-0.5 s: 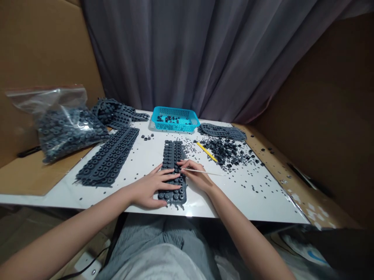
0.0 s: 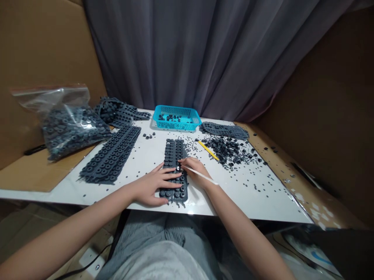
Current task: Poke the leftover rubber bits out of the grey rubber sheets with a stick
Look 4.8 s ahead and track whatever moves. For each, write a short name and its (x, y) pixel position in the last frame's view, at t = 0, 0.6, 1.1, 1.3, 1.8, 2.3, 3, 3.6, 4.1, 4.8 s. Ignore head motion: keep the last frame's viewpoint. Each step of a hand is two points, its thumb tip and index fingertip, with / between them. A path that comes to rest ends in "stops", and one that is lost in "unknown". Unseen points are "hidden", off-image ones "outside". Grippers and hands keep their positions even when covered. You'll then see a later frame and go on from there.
thin white stick: (200, 175) (204, 174) (203, 172) (209, 178) (202, 186) (210, 174) (203, 192) (207, 176) stops
left hand: (166, 202)/(183, 187) (165, 200)/(181, 190) (164, 200)/(181, 190) (163, 197)/(180, 190) (165, 196)/(174, 194) (164, 195)/(175, 193) (164, 195)/(175, 194) (170, 178)/(175, 178) (176, 174)/(176, 172) (176, 173)/(176, 174)
right hand: (182, 166)/(181, 169) (183, 172)/(183, 174) (189, 161)/(188, 164) (188, 171)/(187, 172) (181, 176)/(180, 178) (188, 168)/(188, 169) (182, 180)/(180, 183) (185, 172)/(186, 173) (184, 176)/(185, 176) (183, 176)/(185, 176)

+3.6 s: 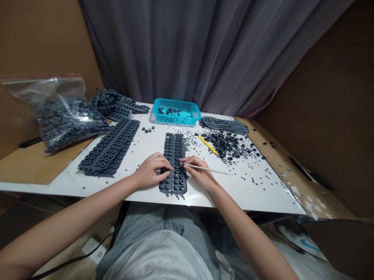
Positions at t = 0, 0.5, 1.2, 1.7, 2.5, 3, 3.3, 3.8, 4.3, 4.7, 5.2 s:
thin white stick: (206, 170) (204, 169) (206, 169) (220, 164) (207, 169) (205, 171) (206, 170) (205, 171) (214, 168) (218, 168) (206, 184)
left hand: (170, 172)/(175, 171) (176, 168)/(175, 166) (176, 166)/(176, 167) (177, 168)/(177, 166) (177, 165)/(177, 166) (177, 165)/(177, 167) (177, 165)/(177, 167) (177, 166)/(177, 167) (177, 166)/(178, 164) (171, 161)/(175, 160) (173, 195)/(179, 188)
right hand: (185, 166)/(186, 167) (183, 169)/(184, 169) (183, 169)/(185, 169) (197, 155)/(198, 157) (184, 168)/(185, 168) (184, 169)/(184, 169) (184, 168)/(184, 169) (184, 168)/(184, 170) (195, 156)/(195, 158) (198, 155)/(199, 158) (183, 180)/(183, 181)

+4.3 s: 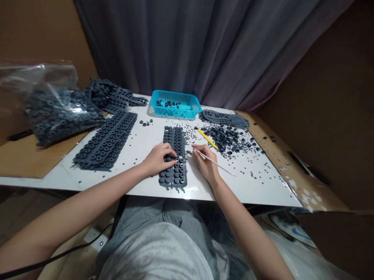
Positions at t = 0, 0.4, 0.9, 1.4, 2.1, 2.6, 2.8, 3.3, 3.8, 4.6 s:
thin white stick: (213, 162) (218, 162) (205, 178) (203, 189) (211, 187) (209, 193) (204, 196) (212, 189) (213, 193) (219, 183)
left hand: (176, 160)/(177, 158) (169, 155)/(173, 155) (172, 189)/(177, 182) (170, 188)/(177, 184) (169, 187)/(174, 186) (168, 187)/(174, 187) (168, 188)/(174, 188) (168, 187)/(174, 187) (169, 188)/(174, 188) (168, 184)/(173, 184)
right hand: (194, 150)/(194, 152) (197, 149)/(199, 152) (182, 174)/(182, 176) (181, 175)/(179, 176) (184, 182)/(183, 183) (182, 183)/(180, 183) (183, 177)/(180, 179) (184, 188)/(185, 188) (183, 186)/(182, 188) (197, 164)/(196, 165)

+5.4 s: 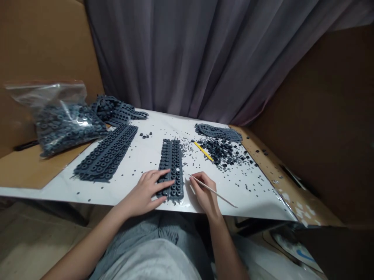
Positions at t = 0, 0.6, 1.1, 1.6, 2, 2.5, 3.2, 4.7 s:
thin white stick: (212, 191) (195, 208) (195, 209) (196, 215) (199, 197) (193, 205) (192, 194) (195, 177)
left hand: (163, 196)/(174, 184) (161, 196)/(164, 181) (163, 195)/(166, 171) (163, 196)/(164, 168) (158, 210)/(165, 203) (149, 207)/(165, 200) stops
right hand: (191, 178)/(191, 182) (169, 201)/(168, 200) (168, 203)/(168, 202) (172, 192)/(171, 196) (174, 187)/(174, 188) (169, 194)/(168, 195) (168, 188)/(170, 189) (176, 167)/(175, 169)

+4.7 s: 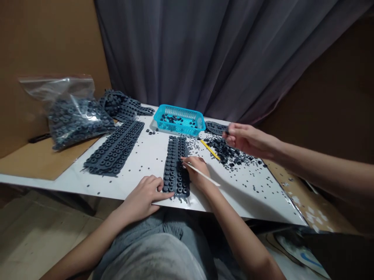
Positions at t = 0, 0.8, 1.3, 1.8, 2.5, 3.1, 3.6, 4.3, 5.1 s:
thin white stick: (202, 173) (210, 173) (213, 174) (204, 173) (205, 173) (206, 173) (205, 175) (204, 175) (197, 178)
left hand: (155, 202)/(174, 195) (156, 200)/(173, 194) (156, 199)/(173, 195) (156, 162)/(157, 161) (154, 144)/(153, 137) (154, 148)/(151, 134) (162, 155)/(166, 153) (150, 140)/(141, 151) (154, 147)/(145, 152)
right hand: (183, 163)/(182, 165) (221, 166)/(223, 162) (241, 173)/(238, 164) (183, 163)/(184, 166) (188, 163)/(188, 164) (189, 164)/(188, 165) (187, 166)/(187, 167) (187, 167)/(186, 168) (176, 173)/(177, 174)

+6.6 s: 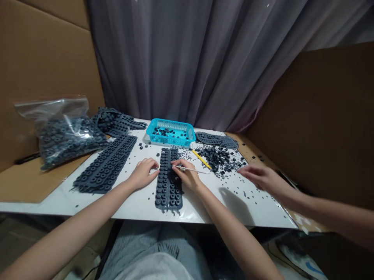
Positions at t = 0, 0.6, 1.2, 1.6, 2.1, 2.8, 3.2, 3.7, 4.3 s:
thin white stick: (192, 170) (190, 174) (192, 177) (189, 181) (186, 185) (187, 180) (186, 186) (192, 173) (189, 176)
left hand: (159, 171)/(158, 170) (158, 166)/(156, 168) (161, 174)/(159, 173) (164, 180)/(159, 173) (163, 183)/(167, 160) (165, 181)/(167, 160) (165, 183)/(167, 160) (165, 179)/(167, 160) (159, 166)/(160, 156)
right hand: (173, 168)/(174, 168) (172, 172)/(172, 172) (172, 177)/(172, 177) (169, 180)/(170, 181) (168, 176)/(166, 177) (169, 175)/(169, 176) (170, 173)/(167, 174) (177, 166)/(176, 167) (171, 173)/(170, 173)

